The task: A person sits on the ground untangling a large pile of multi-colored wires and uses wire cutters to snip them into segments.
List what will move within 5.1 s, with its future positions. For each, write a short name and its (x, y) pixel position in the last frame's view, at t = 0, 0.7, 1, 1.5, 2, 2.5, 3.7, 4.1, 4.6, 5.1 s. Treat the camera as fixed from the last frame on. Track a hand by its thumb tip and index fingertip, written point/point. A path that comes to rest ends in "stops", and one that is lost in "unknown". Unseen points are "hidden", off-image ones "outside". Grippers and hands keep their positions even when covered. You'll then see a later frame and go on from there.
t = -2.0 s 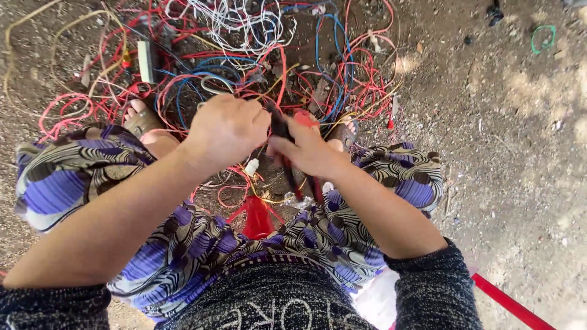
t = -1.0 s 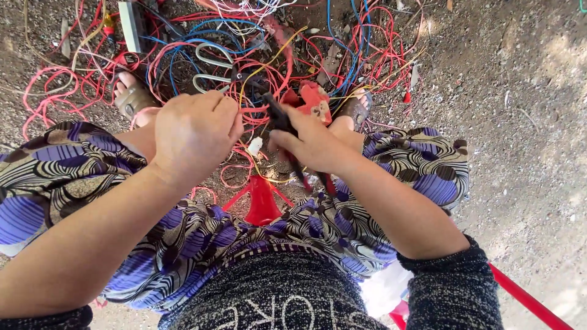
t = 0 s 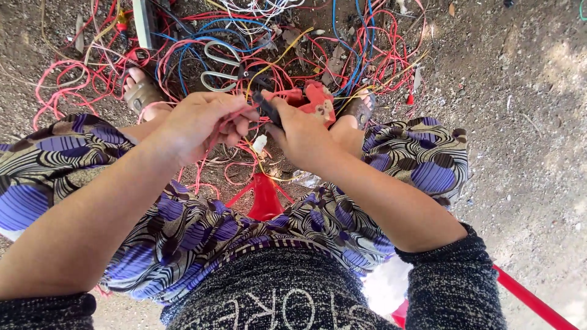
black and red wire cutters: (275, 116) (283, 137) (281, 115) (284, 129) (274, 112) (280, 148) (288, 124) (278, 119) (276, 110) (284, 143)
twisted red wire: (242, 110) (249, 108) (231, 113) (250, 114) (248, 110) (246, 113) (246, 107) (247, 100) (255, 117) (182, 140)
left hand: (242, 97)/(252, 114) (237, 114)/(239, 114) (227, 103)/(248, 122) (243, 121)/(234, 127) (236, 117)/(248, 116) (239, 117)/(243, 115) (240, 107)/(231, 111) (237, 107)/(242, 105) (242, 117)/(241, 130) (257, 139)/(252, 144)
right hand: (267, 129)/(271, 107) (268, 127)/(262, 117) (270, 123)/(272, 113) (266, 133)/(265, 124) (279, 117)/(280, 93) (259, 146)/(255, 150) (273, 126)/(273, 121) (268, 134)/(272, 124) (277, 116)/(273, 71) (285, 159)/(289, 150)

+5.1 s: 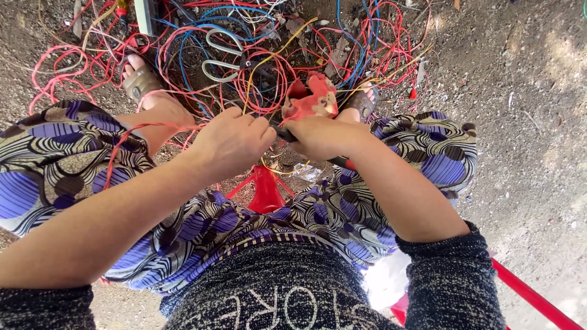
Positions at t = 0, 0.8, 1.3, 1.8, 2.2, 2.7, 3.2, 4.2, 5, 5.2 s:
black and red wire cutters: (292, 136) (285, 93) (288, 90) (288, 95) (293, 87) (291, 121) (292, 93) (291, 115) (300, 100) (297, 89)
twisted red wire: (188, 128) (244, 71) (250, 82) (261, 100) (264, 91) (271, 121) (262, 100) (281, 116) (260, 88) (265, 96)
left hand: (265, 130)/(260, 135) (233, 78)/(239, 85) (241, 84)/(250, 92) (251, 102)/(254, 110) (257, 97)/(253, 105) (262, 116)/(253, 123) (254, 105)/(261, 115) (261, 114)/(262, 118) (247, 90)/(250, 101) (254, 97)/(253, 115)
right hand: (293, 152)/(296, 143) (288, 112)/(286, 80) (287, 103)/(289, 82) (281, 103)/(284, 89) (290, 98)/(285, 62) (302, 137)/(306, 129) (292, 106)/(287, 66) (303, 136)/(306, 123) (287, 106)/(284, 104) (284, 96)/(283, 92)

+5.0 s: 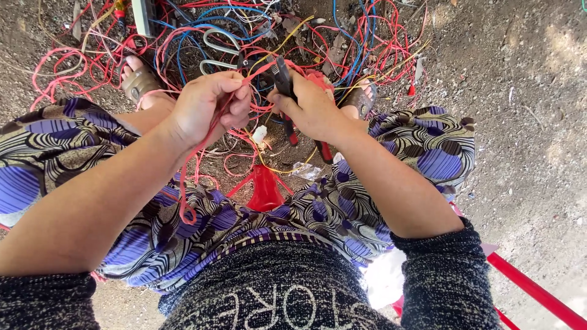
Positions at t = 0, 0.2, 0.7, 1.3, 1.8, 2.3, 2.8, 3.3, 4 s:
black and red wire cutters: (289, 93) (286, 80) (284, 81) (277, 92) (275, 87) (284, 105) (271, 88) (276, 126) (291, 116)
twisted red wire: (248, 80) (253, 87) (255, 84) (257, 94) (250, 95) (255, 90) (258, 95) (245, 99) (261, 82)
left hand: (235, 82)/(238, 92) (242, 89)/(241, 106) (245, 92)/(245, 94) (247, 93)/(238, 107) (246, 86)/(253, 100) (245, 88)/(238, 99) (250, 117)/(257, 116) (233, 109)/(236, 96) (260, 76)/(246, 84)
right hand: (276, 98)/(274, 97) (273, 88)/(272, 85) (289, 89)/(297, 66) (277, 109)/(274, 81) (272, 101)/(273, 76) (268, 102)/(261, 81) (267, 94)/(268, 64) (267, 115)/(259, 107) (275, 99)/(268, 91)

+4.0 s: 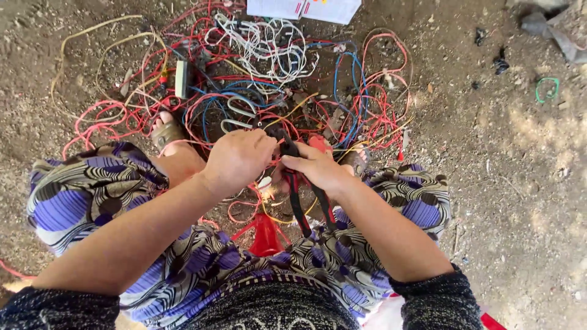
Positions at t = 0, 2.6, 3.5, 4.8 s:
black and red wire cutters: (296, 172) (298, 162) (315, 145) (301, 147)
twisted red wire: (275, 147) (117, 252) hidden hidden
twisted red wire: hidden hidden (228, 138) (268, 163)
left hand: (274, 143)/(263, 148) outside (247, 126)/(240, 126) (261, 162)/(283, 172)
right hand: (283, 159)/(277, 151) (285, 151)/(283, 151) (302, 147)/(307, 140) (291, 157)/(283, 149)

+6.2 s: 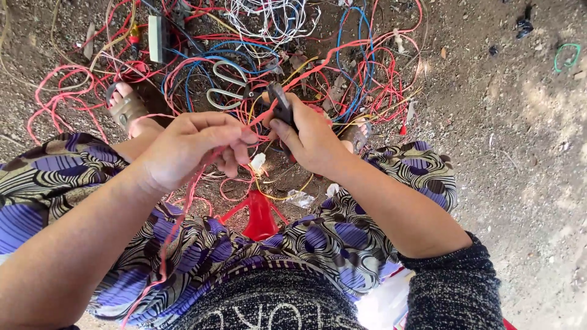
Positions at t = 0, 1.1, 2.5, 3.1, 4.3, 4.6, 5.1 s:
black and red wire cutters: (285, 113) (272, 145) (279, 124) (276, 120) (270, 130) (275, 154) (276, 140)
twisted red wire: (238, 135) (245, 132) (241, 129) (231, 148) (243, 124) (213, 165) (224, 139)
left hand: (237, 129)/(252, 139) (241, 127)/(239, 133) (232, 134)/(247, 138) (232, 126)/(251, 141) (241, 120)/(236, 126) (244, 121)/(241, 138) (236, 128)/(237, 137)
right hand: (272, 118)/(267, 113) (258, 156)/(258, 134) (271, 128)/(258, 118) (266, 132)/(267, 117) (263, 141)/(258, 122) (257, 146)/(251, 134) (265, 141)/(256, 138)

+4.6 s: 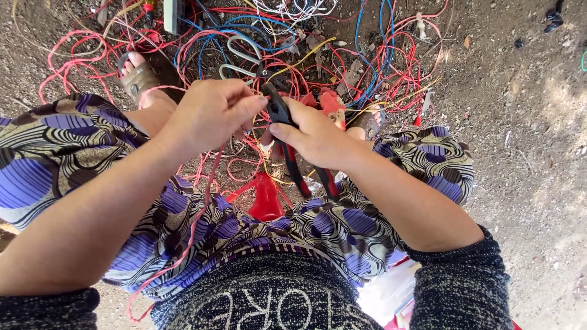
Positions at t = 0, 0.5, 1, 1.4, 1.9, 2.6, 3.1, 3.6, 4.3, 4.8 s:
black and red wire cutters: (289, 136) (291, 120) (290, 138) (290, 104) (281, 96) (291, 98) (287, 145) (284, 115) (284, 108) (281, 95)
twisted red wire: (225, 143) (237, 116) (183, 188) (247, 120) (257, 95) (246, 100) (180, 200) (259, 110) (251, 97) (241, 116)
left hand: (259, 98)/(255, 116) (251, 105)/(251, 115) (241, 95)/(230, 107) (248, 85)/(257, 105) (255, 100)/(261, 98) (238, 95)/(244, 102) (255, 99)/(244, 103) (257, 116)/(262, 124) (247, 98)/(251, 108) (249, 102)/(257, 113)
right hand: (272, 125)/(265, 113) (280, 121)/(270, 118) (277, 124)/(265, 119) (282, 116)/(278, 93) (277, 107)/(277, 83) (279, 106)/(277, 99) (271, 133)/(261, 127) (280, 126)/(279, 103) (274, 119)/(271, 113) (279, 106)/(275, 82)

